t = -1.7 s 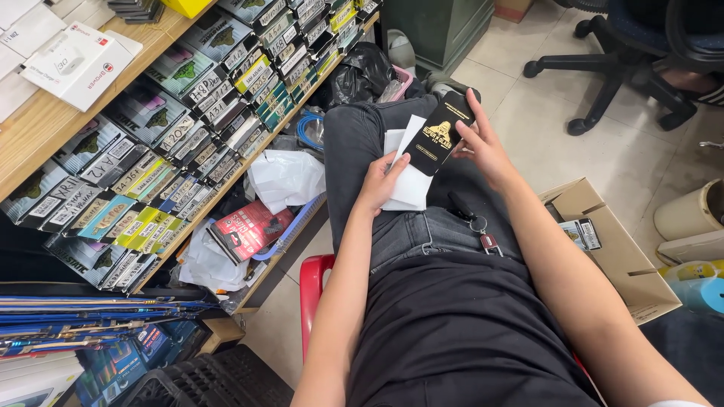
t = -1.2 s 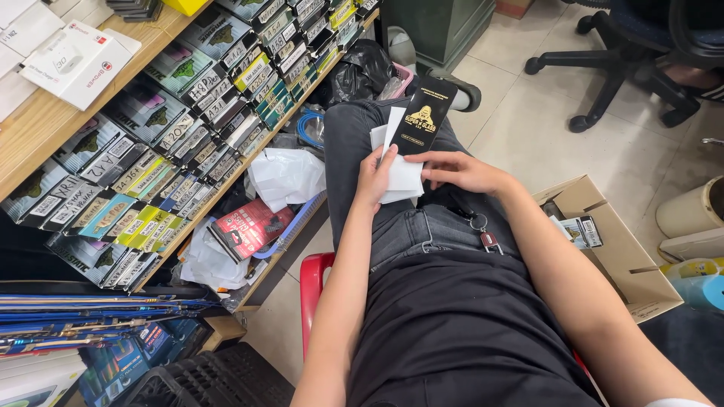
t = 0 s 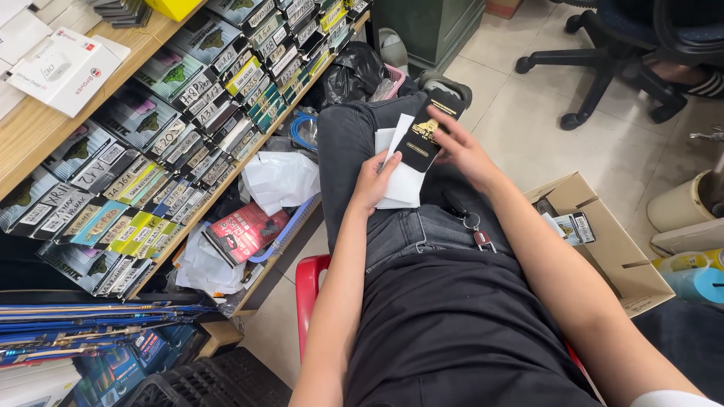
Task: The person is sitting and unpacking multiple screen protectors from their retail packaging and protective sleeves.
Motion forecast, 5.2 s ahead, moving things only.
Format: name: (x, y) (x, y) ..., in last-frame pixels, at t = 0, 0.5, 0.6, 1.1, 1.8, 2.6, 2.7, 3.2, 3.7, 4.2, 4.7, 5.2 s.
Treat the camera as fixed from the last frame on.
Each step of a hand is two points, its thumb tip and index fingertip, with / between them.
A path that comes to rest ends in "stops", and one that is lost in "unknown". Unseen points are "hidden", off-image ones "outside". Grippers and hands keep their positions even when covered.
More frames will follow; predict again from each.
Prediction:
black screen protector with gold logo: (429, 131) (431, 131) (430, 131) (432, 135) (416, 120) (428, 129) (429, 129) (432, 131) (431, 127) (463, 103) (443, 114) (430, 129)
left hand: (406, 153)/(409, 151) (409, 154)/(410, 151) (408, 154)/(410, 151) (412, 156)/(411, 151) (393, 146)/(398, 146) (404, 153)/(405, 150) (404, 151)/(407, 148) (406, 153)/(407, 151) (403, 147)/(410, 148) (406, 154)/(407, 156) (409, 157)/(411, 162) (410, 157)/(412, 166)
right hand: (434, 130)/(430, 107) (415, 162)/(406, 130) (413, 171)/(399, 149) (446, 125)/(458, 94) (416, 171)/(402, 163) (411, 168)/(398, 140) (411, 175)/(396, 149) (447, 125)/(469, 90) (430, 133)/(430, 136) (461, 115)/(464, 109) (447, 124)/(444, 118) (440, 132)/(445, 111)

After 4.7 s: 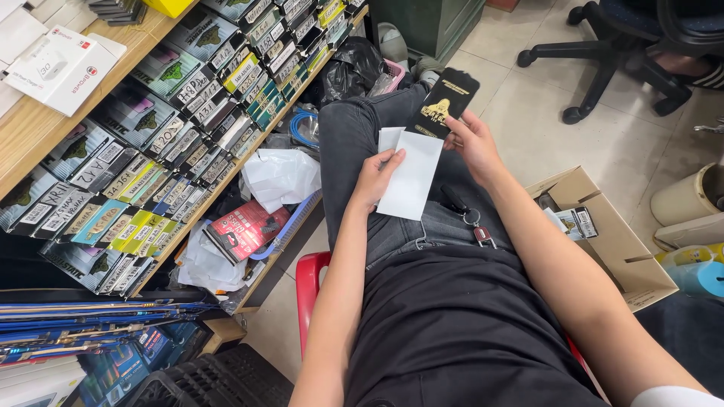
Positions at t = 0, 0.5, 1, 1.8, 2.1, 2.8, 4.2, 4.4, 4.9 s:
black screen protector with gold logo: (442, 109) (429, 124) (415, 137) hidden hidden hidden hidden hidden hidden
white protective sleeve: (411, 175) (409, 176) (405, 175) (401, 174) (419, 144) (557, 219) (549, 221) stops
left hand: (409, 153)/(411, 158) (409, 153)/(412, 161) (406, 151)/(410, 158) (399, 146)/(406, 155) (381, 143)/(397, 145) (391, 144)/(411, 147) (406, 159)/(397, 133) (408, 154)/(398, 140) (413, 160)/(409, 155)
right hand: (447, 118)/(443, 113) (440, 127)/(444, 105) (431, 131)/(434, 106) (417, 145)/(412, 139) (443, 117)/(441, 104) (586, 212)/(592, 213) (426, 133)/(429, 121) (433, 123)/(432, 114) (430, 125)/(425, 136)

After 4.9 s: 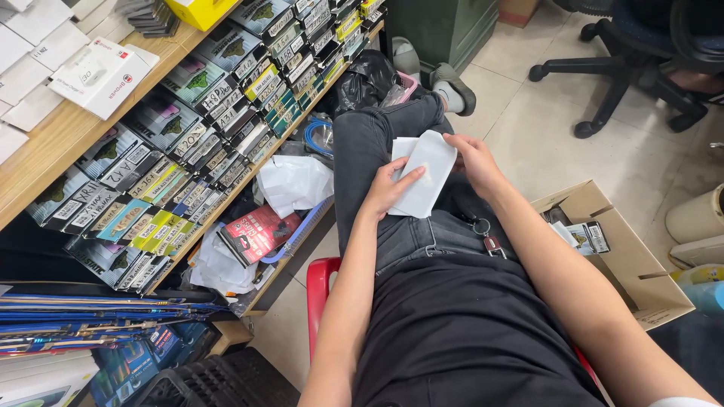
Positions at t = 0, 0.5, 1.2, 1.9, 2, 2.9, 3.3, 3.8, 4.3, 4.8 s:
white protective sleeve: (425, 174) (426, 170) (420, 171) (413, 177) (408, 175) (415, 181) (415, 181) (414, 181) (416, 178) (406, 173)
black screen protector with gold logo: hidden (451, 129) (463, 125) (434, 135) (432, 132) (436, 137) (439, 137) (438, 136) (441, 139) (431, 130)
left hand: (428, 170)/(424, 165) (430, 171)/(425, 167) (425, 166)/(421, 167) (417, 161)/(417, 162) (414, 160)/(414, 162) (418, 163)/(416, 160) (421, 163)/(420, 163) (417, 162)/(415, 158) (422, 163)/(420, 158) (411, 159)/(412, 156)
right hand: (445, 137)/(439, 147) (469, 117)/(467, 131) (487, 108)/(484, 123) (437, 142)/(430, 119) (427, 152)/(419, 131) (423, 156)/(418, 131) (427, 150)/(417, 132) (428, 151)/(423, 125) (449, 131)/(456, 102) (422, 173)/(407, 158)

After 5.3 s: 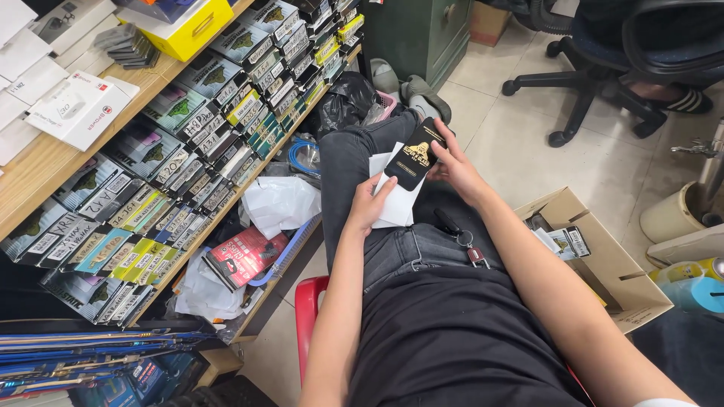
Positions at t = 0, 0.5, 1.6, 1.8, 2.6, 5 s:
black screen protector with gold logo: (419, 154) (405, 144) (416, 151) (417, 150) (420, 155) (413, 145)
right hand: (432, 142)/(435, 119) (406, 178)/(394, 159) (419, 162)/(416, 133) (400, 187)/(385, 170) (409, 173)/(405, 142) (510, 96)/(482, 89)

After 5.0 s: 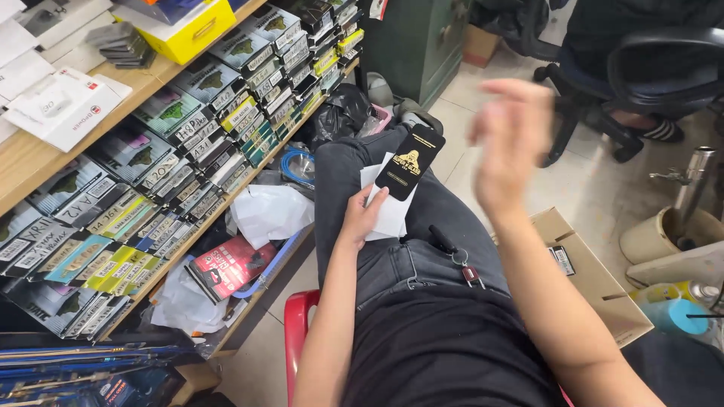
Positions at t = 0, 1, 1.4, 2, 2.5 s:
white protective sleeve: (391, 203) (394, 223) stops
black screen protector with gold logo: (409, 163) (407, 186) (440, 152) (435, 156) (431, 158)
left hand: (389, 191)/(391, 188) (398, 190)/(406, 191) (397, 194)/(402, 203) stops
right hand: (512, 123)/(484, 115) (414, 173)/(409, 177) (450, 152)/(447, 156) (448, 153)/(443, 156) (443, 155)/(438, 157)

